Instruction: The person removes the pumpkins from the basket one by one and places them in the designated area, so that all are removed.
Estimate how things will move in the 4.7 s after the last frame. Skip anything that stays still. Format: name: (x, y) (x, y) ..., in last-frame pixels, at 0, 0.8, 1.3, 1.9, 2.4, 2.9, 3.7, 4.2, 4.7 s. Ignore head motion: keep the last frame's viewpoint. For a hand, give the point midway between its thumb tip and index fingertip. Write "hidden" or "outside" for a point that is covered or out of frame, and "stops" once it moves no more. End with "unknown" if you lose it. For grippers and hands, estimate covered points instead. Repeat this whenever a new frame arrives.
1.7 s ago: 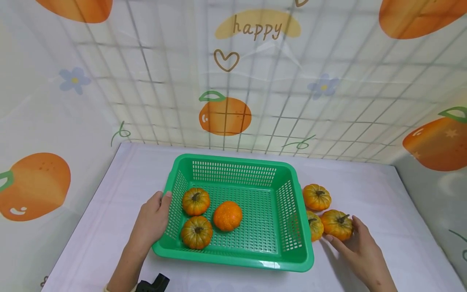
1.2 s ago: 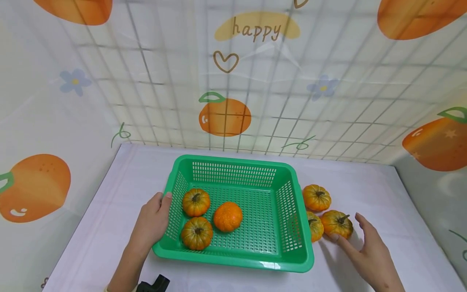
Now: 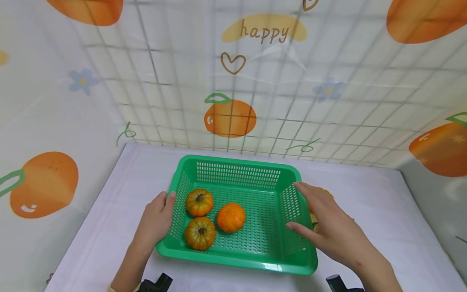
small orange pumpkin: (231, 217) (231, 217) (230, 219) (228, 211) (226, 200) (229, 200) (227, 205) (227, 208) (226, 209)
right hand: (302, 201) (247, 214) (243, 218) (242, 208) (240, 194) (247, 193) (245, 203) stops

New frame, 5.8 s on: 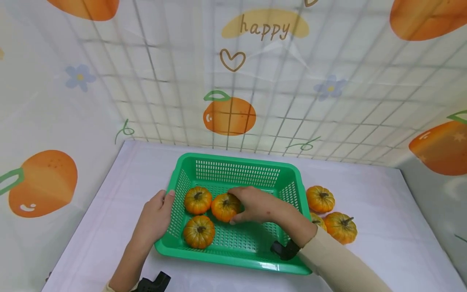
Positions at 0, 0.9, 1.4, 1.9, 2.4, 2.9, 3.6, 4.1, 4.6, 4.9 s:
small orange pumpkin: (226, 208) (233, 207) (246, 210) (263, 211) (278, 212) (294, 211) (326, 200) (339, 197) (350, 194) (354, 197)
right hand: (243, 205) (251, 204) (264, 207) (281, 210) (294, 209) (311, 208) (339, 200) (349, 197) (363, 194) (367, 197)

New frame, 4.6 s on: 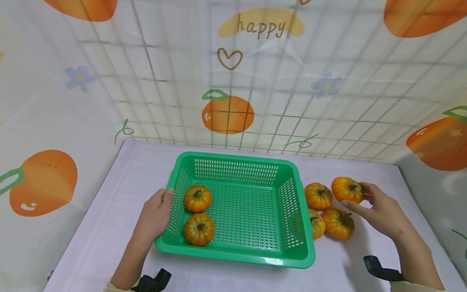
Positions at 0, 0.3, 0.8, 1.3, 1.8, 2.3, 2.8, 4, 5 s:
small orange pumpkin: (347, 191) (352, 194) (346, 196) (342, 198) (334, 198) (330, 199) stops
small orange pumpkin: (318, 196) (318, 196) (318, 196) (317, 195) (311, 197) stops
right hand: (361, 190) (365, 193) (360, 194) (358, 194) (351, 194) (348, 193) (350, 194) (325, 190) (270, 203)

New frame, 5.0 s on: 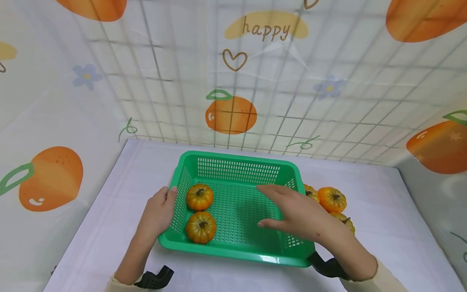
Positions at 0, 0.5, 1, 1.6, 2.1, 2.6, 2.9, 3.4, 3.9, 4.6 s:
right hand: (272, 202) (251, 199) (227, 193) (218, 194) stops

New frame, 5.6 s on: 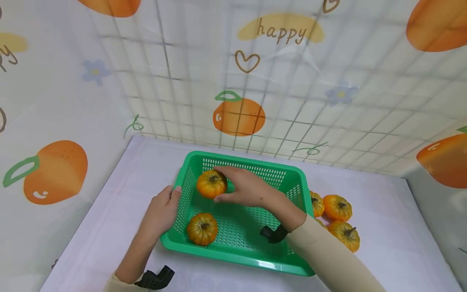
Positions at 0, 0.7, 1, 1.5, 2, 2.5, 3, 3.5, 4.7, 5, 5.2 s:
small orange pumpkin: (212, 184) (225, 190) (232, 197) (243, 206) (259, 213) (281, 223) (308, 228) (331, 237) (326, 263) (322, 262) (321, 260)
right hand: (230, 182) (243, 187) (249, 194) (260, 203) (275, 210) (297, 218) (323, 224) (345, 236) (334, 259) (331, 257) (329, 255)

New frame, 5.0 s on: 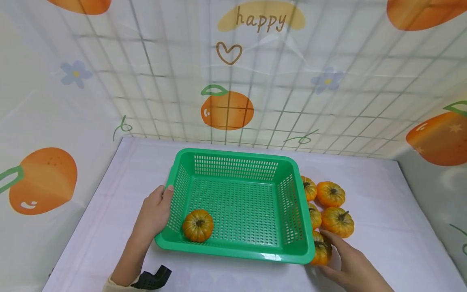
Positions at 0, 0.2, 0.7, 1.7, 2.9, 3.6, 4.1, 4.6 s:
right hand: (326, 244) (324, 242) (322, 240) (326, 237) (277, 211) (236, 211) (217, 214) (212, 216)

